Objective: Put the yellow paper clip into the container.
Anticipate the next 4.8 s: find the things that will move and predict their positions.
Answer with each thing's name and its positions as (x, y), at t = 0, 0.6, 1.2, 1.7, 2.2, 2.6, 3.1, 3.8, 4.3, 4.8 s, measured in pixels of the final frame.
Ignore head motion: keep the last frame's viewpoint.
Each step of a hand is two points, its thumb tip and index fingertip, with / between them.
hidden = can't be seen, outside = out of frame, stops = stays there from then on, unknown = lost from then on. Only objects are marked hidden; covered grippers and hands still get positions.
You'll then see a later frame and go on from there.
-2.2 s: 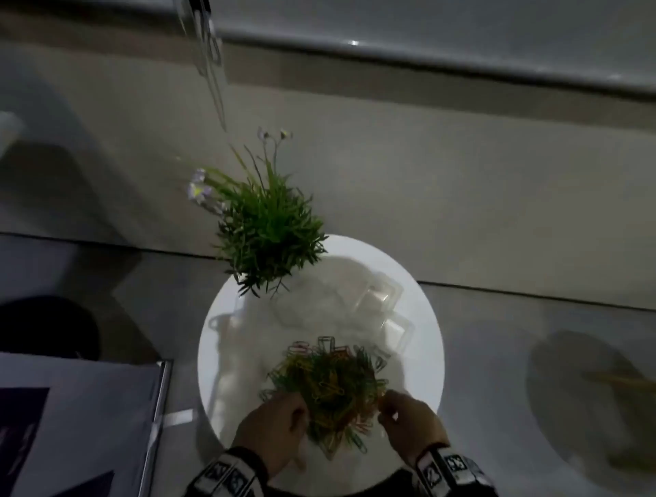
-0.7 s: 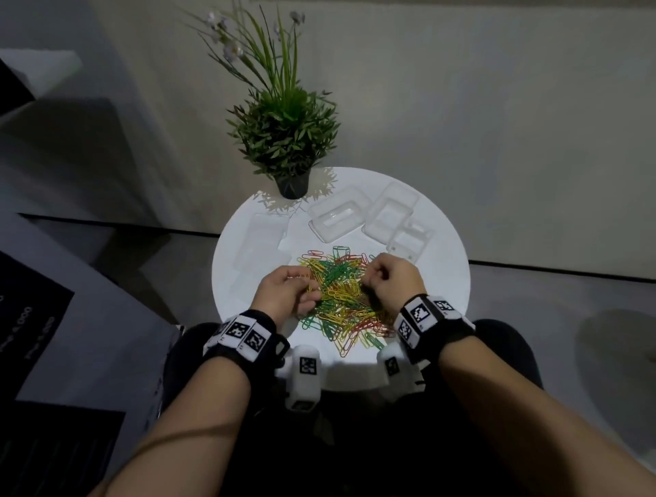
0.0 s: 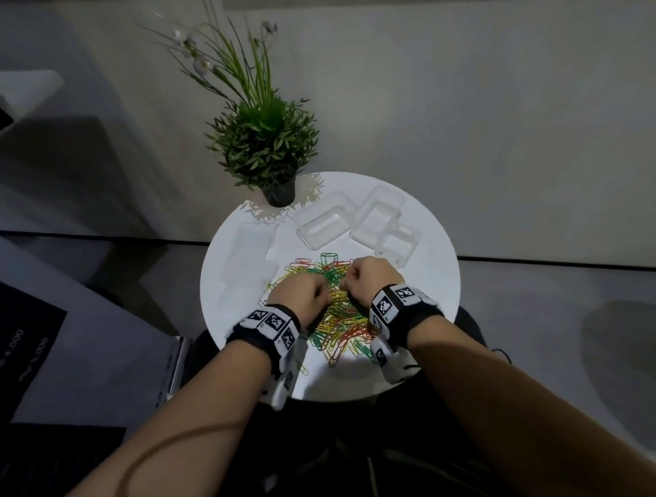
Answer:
bunch of yellow paper clips: (296, 300) (297, 304) hidden hidden (313, 302) (310, 296) (307, 288) (325, 295) (317, 297) (310, 298)
bunch of yellow paper clips: hidden hidden hidden hidden (380, 296) (377, 287) (373, 277) (361, 288) (365, 291) (368, 293)
left hand: (327, 291)/(326, 298) (304, 283)/(306, 288) (328, 292)/(332, 298) (330, 313)/(328, 318) (313, 289)/(325, 287) (335, 299)/(336, 291) (331, 294)/(329, 296) (329, 288)/(328, 292) (304, 303)/(319, 292) (330, 322)/(328, 321)
right hand: (343, 279)/(350, 280) (361, 282)/(352, 274) (356, 310)/(358, 307) (360, 307)/(355, 313) (383, 294)/(372, 286) (348, 301)/(349, 291) (350, 293)/(353, 290) (355, 283)/(358, 281) (361, 289)/(359, 294) (347, 321)/(351, 313)

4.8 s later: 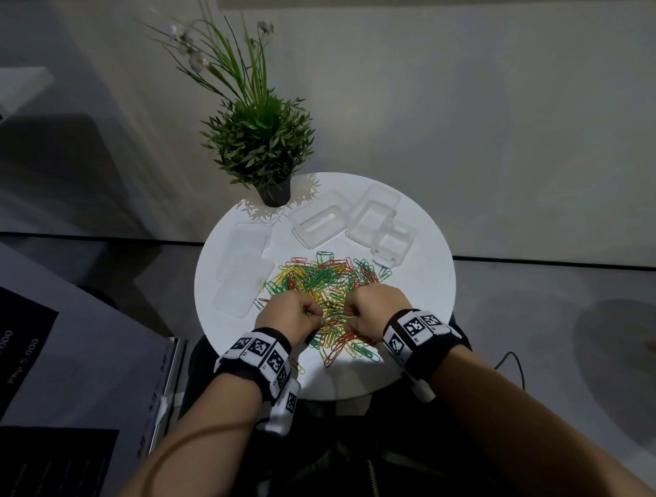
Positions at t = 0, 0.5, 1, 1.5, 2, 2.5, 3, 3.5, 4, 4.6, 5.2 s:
clear rectangular plastic container: (320, 224) (320, 224) (320, 224) (320, 224) (320, 224) (324, 218) (329, 212) (334, 206) (325, 217) (327, 226) (327, 226)
bunch of yellow paper clips: (305, 297) (298, 298) (305, 299) (310, 305) (332, 260) (352, 219) (363, 221) stops
bunch of yellow paper clips: (364, 292) (367, 294) (364, 286) (359, 271) (383, 241) (405, 212) (375, 214) (366, 222) stops
left hand: (325, 321)/(324, 320) (312, 296)/(311, 304) (305, 254)/(333, 278) (326, 295)/(342, 282) (304, 284)/(316, 271) (351, 209)/(362, 189) (358, 209)/(373, 202) (327, 227)/(337, 213) (342, 235)/(349, 232) (322, 286)/(321, 284) (319, 330)/(319, 323)
right hand: (342, 320)/(346, 311) (363, 289)/(364, 293) (362, 275)/(353, 272) (337, 277)/(340, 279) (357, 267)/(358, 271) (396, 197)/(397, 195) (378, 177)/(370, 177) (374, 240)/(366, 223) (393, 254)/(361, 226) (379, 308)/(366, 309) (378, 308)/(366, 308)

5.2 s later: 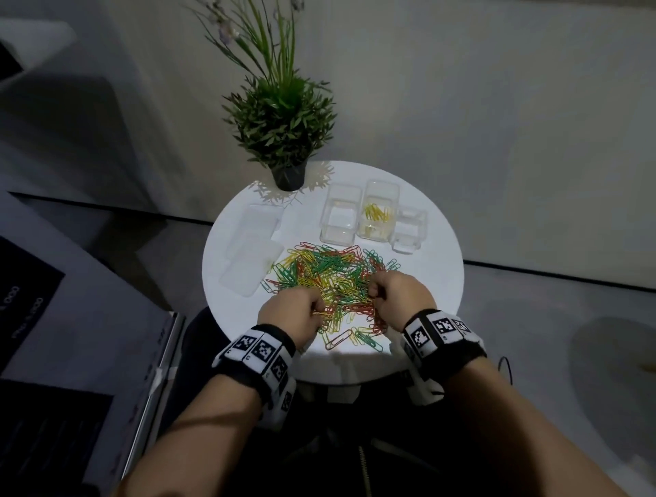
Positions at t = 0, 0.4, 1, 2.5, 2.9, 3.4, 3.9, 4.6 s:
left hand: (324, 316)/(324, 309) (312, 302)/(314, 301) (283, 288)/(300, 287) (307, 306)/(302, 305) (312, 287)/(315, 291) (314, 285)/(310, 293) (311, 283)/(326, 287) (324, 296)/(322, 302)
right hand: (384, 300)/(372, 299) (367, 307)/(353, 306) (317, 295)/(316, 278) (365, 262)/(365, 277) (371, 315)/(362, 301) (369, 299)/(375, 296) (378, 300)/(367, 299) (402, 271)/(406, 280)

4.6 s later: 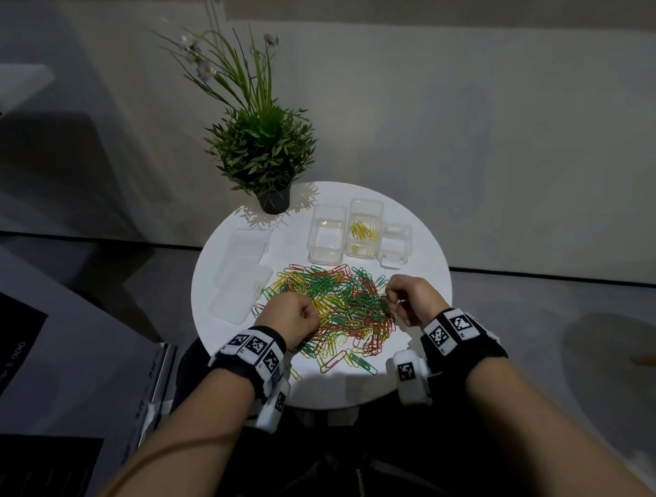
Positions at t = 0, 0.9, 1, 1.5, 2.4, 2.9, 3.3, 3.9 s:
bunch of yellow paper clips: hidden hidden hidden hidden (316, 301) (314, 298) (313, 293) (347, 223)
bunch of yellow paper clips: hidden hidden hidden hidden hidden (353, 297) (354, 292) (377, 224)
left hand: (316, 318)/(315, 324) (309, 305)/(317, 304) (315, 301)/(323, 294) (305, 289)/(306, 296) (324, 304)/(323, 299) (310, 288)/(312, 289) (316, 284)/(334, 278) (347, 207)/(359, 210)
right hand: (390, 287)/(396, 297) (336, 300)/(338, 298) (340, 305)/(344, 302) (359, 297)/(340, 294) (341, 299)/(342, 301) (347, 288)/(349, 288) (347, 287)/(332, 282) (381, 212)/(368, 205)

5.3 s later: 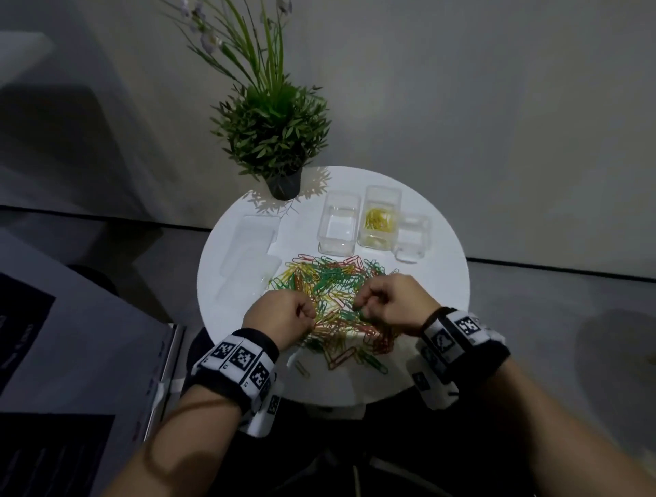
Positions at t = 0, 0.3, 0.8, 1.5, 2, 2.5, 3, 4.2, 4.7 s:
bunch of yellow paper clips: hidden hidden hidden hidden hidden (371, 304) (383, 293) hidden (378, 301)
left hand: (311, 322)/(314, 319) (300, 326)/(305, 325) (305, 317)/(311, 308) (309, 305)/(317, 309) (321, 320)/(321, 325) (327, 320)/(325, 313) (314, 298)/(332, 291) (322, 293)/(329, 296) (330, 312)/(341, 324)
right hand: (376, 303)/(356, 306) (333, 319)/(321, 303) (361, 303)/(351, 298) (354, 337)/(334, 340) (361, 324)/(355, 329) (368, 315)/(361, 304) (378, 290)/(367, 285) (365, 312)/(361, 316) (381, 308)/(362, 299)

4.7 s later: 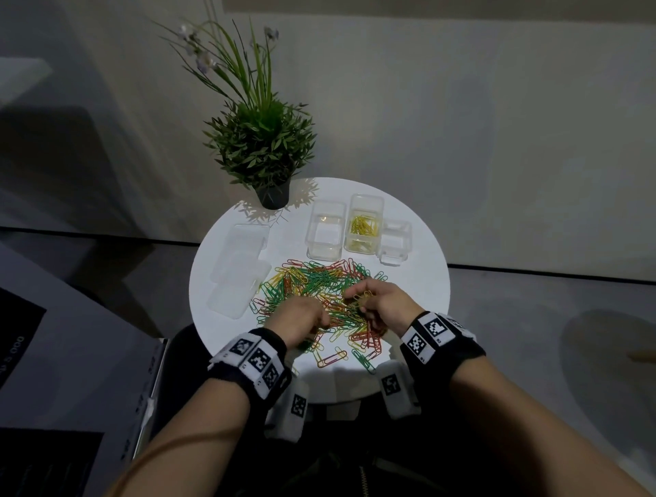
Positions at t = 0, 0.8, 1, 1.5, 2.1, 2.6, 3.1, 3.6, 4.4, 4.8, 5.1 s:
bunch of yellow paper clips: (364, 300) (374, 293) (377, 291) (383, 287) (369, 294) (371, 293) (373, 291) (374, 289) (379, 320) (403, 304) (405, 293)
bunch of yellow paper clips: hidden hidden hidden hidden hidden hidden hidden hidden hidden (297, 306) (311, 299)
left hand: (318, 312)/(329, 323) (338, 326)/(338, 324) (333, 322)/(331, 324) (308, 293)/(316, 293) (327, 309)/(326, 314) (323, 301)/(317, 305) (293, 301)/(308, 297) (334, 313)/(331, 313) (314, 304)/(314, 306) (305, 288)/(306, 297) (335, 304)/(316, 308)
right hand: (367, 307)/(349, 299) (354, 317)/(365, 308) (357, 314)/(358, 315) (380, 293)/(369, 284) (356, 310)/(355, 305) (357, 301)/(349, 305) (353, 292)/(352, 296) (374, 300)/(355, 291) (382, 331)/(363, 329) (392, 325)/(389, 317) (385, 306)/(384, 297)

